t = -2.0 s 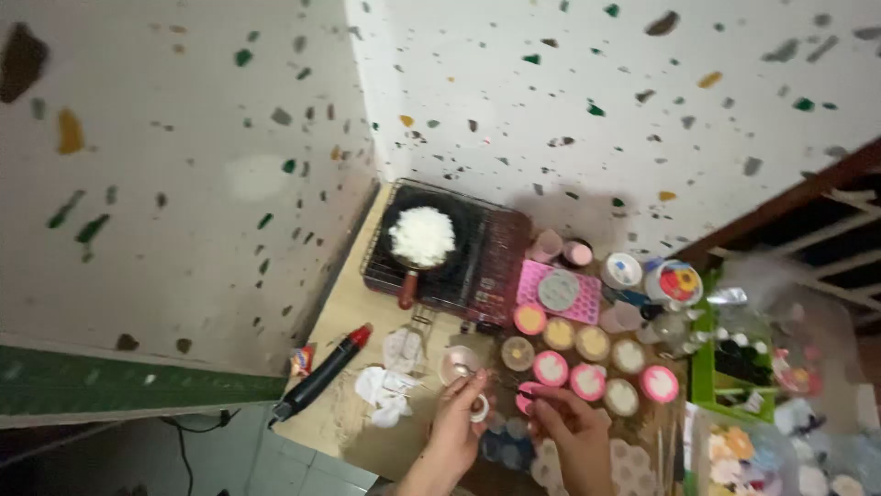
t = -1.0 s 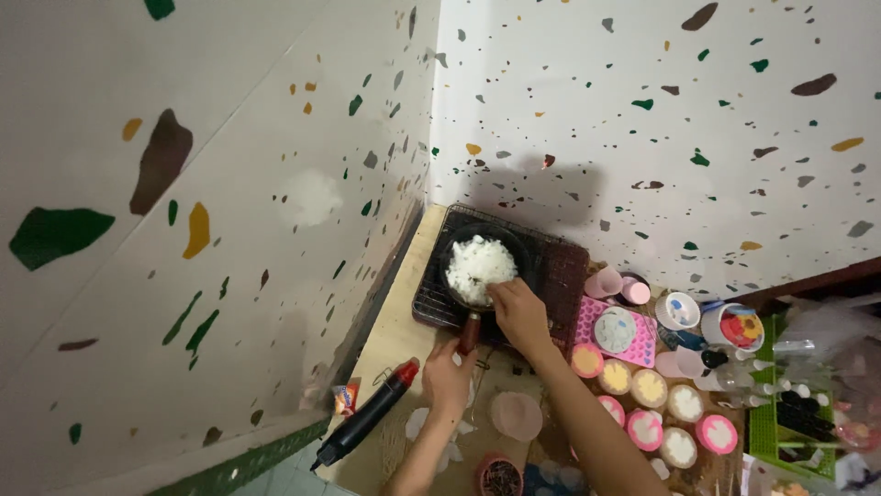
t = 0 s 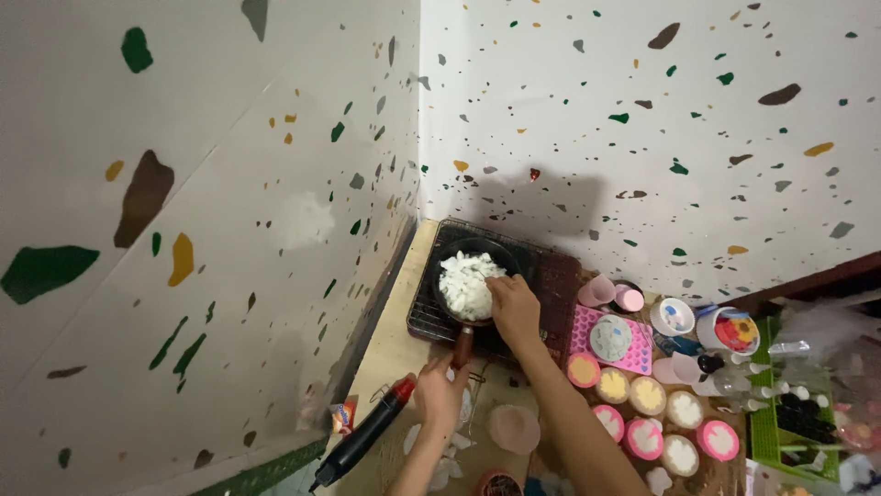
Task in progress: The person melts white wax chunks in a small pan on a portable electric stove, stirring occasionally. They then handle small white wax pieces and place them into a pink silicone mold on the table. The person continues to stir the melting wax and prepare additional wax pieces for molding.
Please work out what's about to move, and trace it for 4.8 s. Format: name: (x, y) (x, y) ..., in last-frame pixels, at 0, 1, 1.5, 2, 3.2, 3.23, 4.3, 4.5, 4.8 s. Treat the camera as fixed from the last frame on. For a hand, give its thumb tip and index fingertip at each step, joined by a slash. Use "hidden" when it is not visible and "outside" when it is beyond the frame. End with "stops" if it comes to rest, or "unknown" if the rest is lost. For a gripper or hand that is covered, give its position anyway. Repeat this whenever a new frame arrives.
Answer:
thin metal stirring spoon: (483, 280) (486, 293) (487, 300) (501, 304) (494, 290) (496, 282) (483, 301) (474, 307) (509, 288)
right hand: (494, 290)/(489, 279) (479, 309)/(474, 302) (494, 310)/(488, 302) (509, 309)/(507, 305) (502, 301)/(499, 293) (506, 299)/(502, 290) (505, 302)/(502, 301) (482, 313)/(481, 309) (518, 297)/(518, 292)

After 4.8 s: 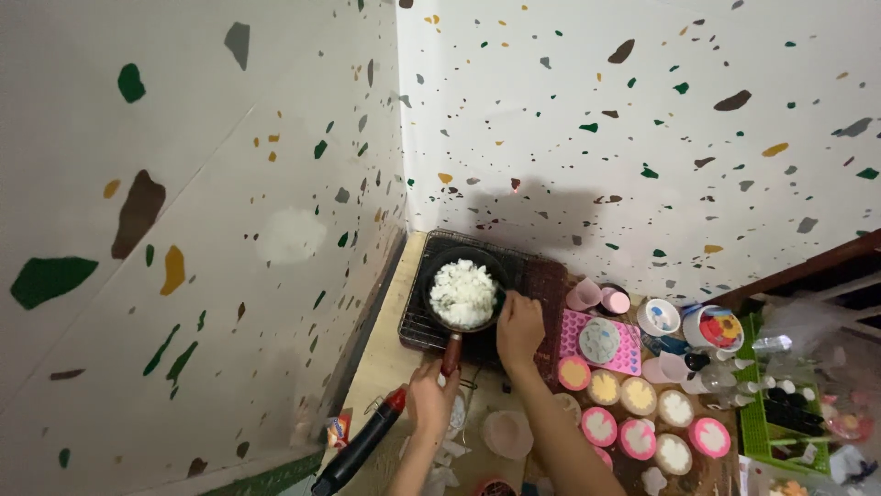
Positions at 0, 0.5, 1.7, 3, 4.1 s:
thin metal stirring spoon: (498, 288) (461, 310) (493, 287) (464, 310) (465, 306)
right hand: (507, 296)/(507, 292) (479, 312)/(476, 312) (499, 299)/(497, 292) (487, 303)/(486, 302) (482, 306)/(481, 305)

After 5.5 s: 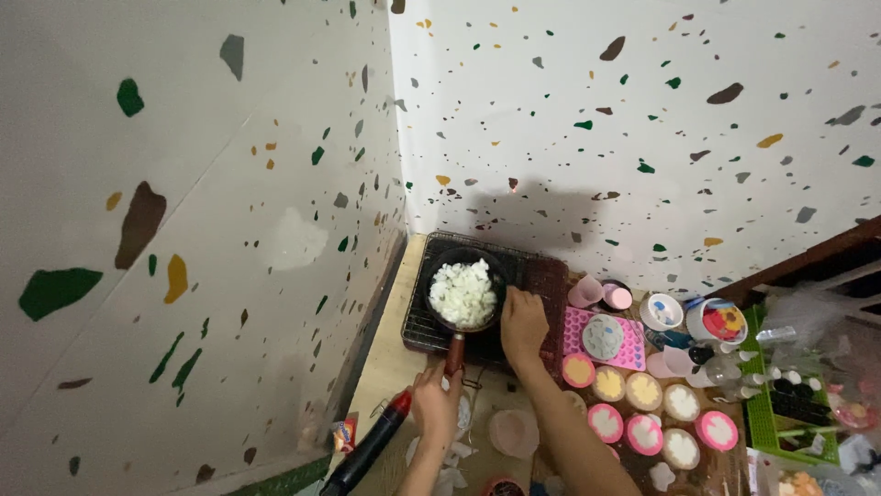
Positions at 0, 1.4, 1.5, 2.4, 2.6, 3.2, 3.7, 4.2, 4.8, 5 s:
thin metal stirring spoon: (501, 282) (458, 314) (464, 312) (466, 287) (488, 282) (462, 276) (459, 281) (491, 288) (477, 294) (503, 293)
right hand: (506, 293)/(507, 287) (481, 308)/(478, 308) (478, 311)/(479, 309) (481, 297)/(481, 294) (491, 288)/(491, 283) (475, 292)/(471, 286) (471, 295)/(466, 286) (501, 294)/(499, 289) (489, 304)/(490, 301) (511, 295)/(512, 293)

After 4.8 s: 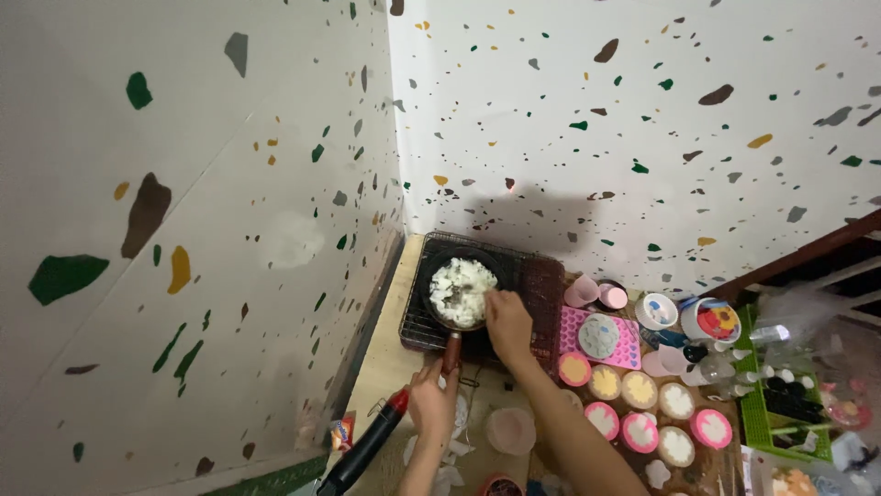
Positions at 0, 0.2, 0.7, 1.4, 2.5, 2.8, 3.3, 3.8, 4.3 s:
small white roll of adhesive tape: hidden hidden hidden hidden hidden hidden hidden (431, 415) outside
thin metal stirring spoon: (474, 291) (499, 289) (461, 318) (467, 316) (455, 316) (490, 295) (492, 318) (537, 411) hidden
left hand: (454, 371)/(440, 360) (452, 371)/(438, 358) (453, 372)/(440, 361) (454, 372)/(441, 360) (455, 373)/(441, 362) (456, 374)/(441, 363) (434, 384)/(435, 373) (435, 413)/(437, 405) outside
right hand: (485, 300)/(486, 298) (507, 291)/(508, 289) (472, 317)/(473, 319) (479, 319)/(480, 314) (466, 323)/(466, 321) (495, 306)/(498, 299) (499, 341)/(498, 328) (567, 414)/(571, 415) outside/(557, 474)

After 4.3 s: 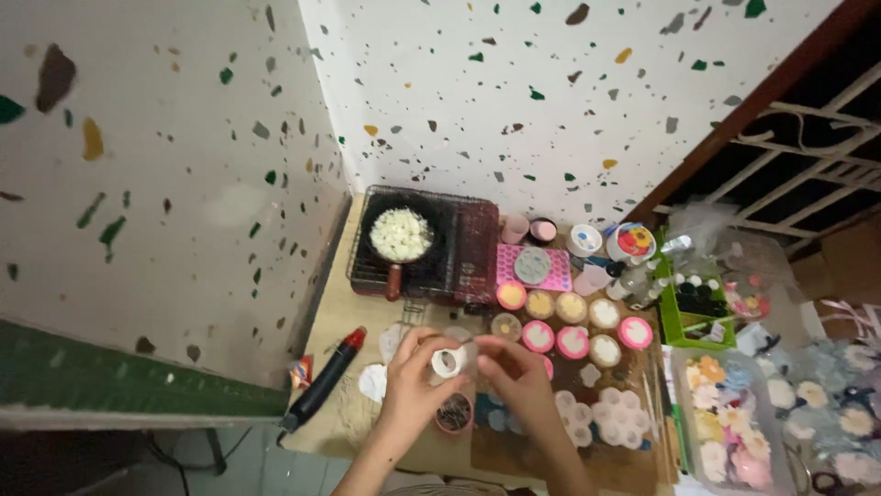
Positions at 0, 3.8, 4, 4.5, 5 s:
small white roll of adhesive tape: (446, 362) (538, 473) (540, 451) (559, 403) (561, 400)
left hand: (463, 377)/(454, 347) (537, 469)/(545, 463) (542, 450)/(552, 446) (558, 404)/(578, 393) (552, 395)/(565, 378)
right hand: (484, 358)/(478, 342) (551, 495)/(562, 482) (557, 469)/(564, 456) (559, 426)/(571, 405) (559, 424)/(571, 408)

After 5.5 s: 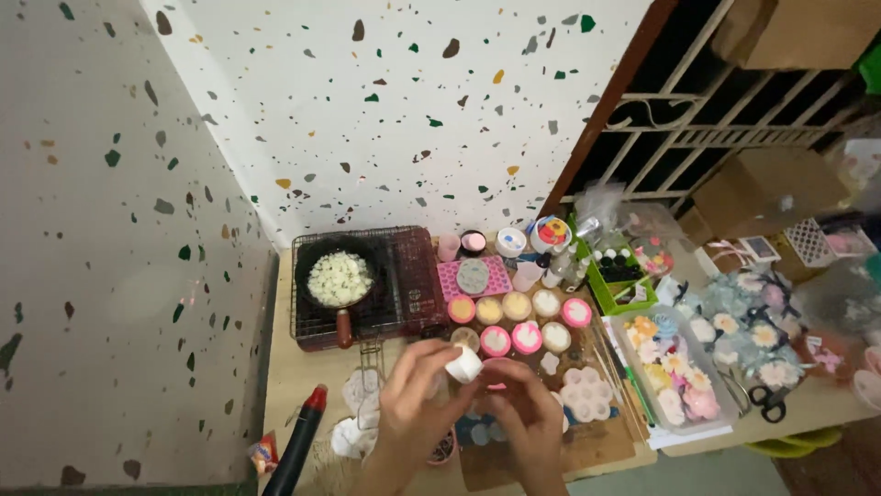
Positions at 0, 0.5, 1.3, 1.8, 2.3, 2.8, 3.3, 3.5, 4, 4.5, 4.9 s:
small white roll of adhesive tape: (464, 365) (456, 367) (417, 416) (417, 423) (418, 392) (438, 387) (443, 417) (453, 439) (450, 452) (442, 449) (441, 439)
small metal wick tab: hidden hidden hidden hidden (456, 425) (441, 464) (458, 427) (465, 410) (482, 420) (472, 418) (470, 418)
left hand: (474, 381)/(459, 351) (459, 381)/(444, 353) (411, 399)/(415, 404) (405, 405)/(411, 409) (405, 385)/(408, 387) (416, 375)/(423, 370) (435, 397)/(438, 395) (451, 417)/(452, 417) (447, 474)/(464, 438) (444, 467)/(459, 421) (453, 450)/(459, 414)
right hand: (490, 395)/(492, 369) (480, 362)/(482, 345) (445, 419)/(448, 413) (443, 433)/(447, 428) (462, 420)/(458, 420) (438, 472)/(442, 460) (484, 444)/(483, 440) (476, 430)/(474, 424) (495, 421)/(487, 418) (480, 425)/(478, 420) (479, 426)/(478, 413)

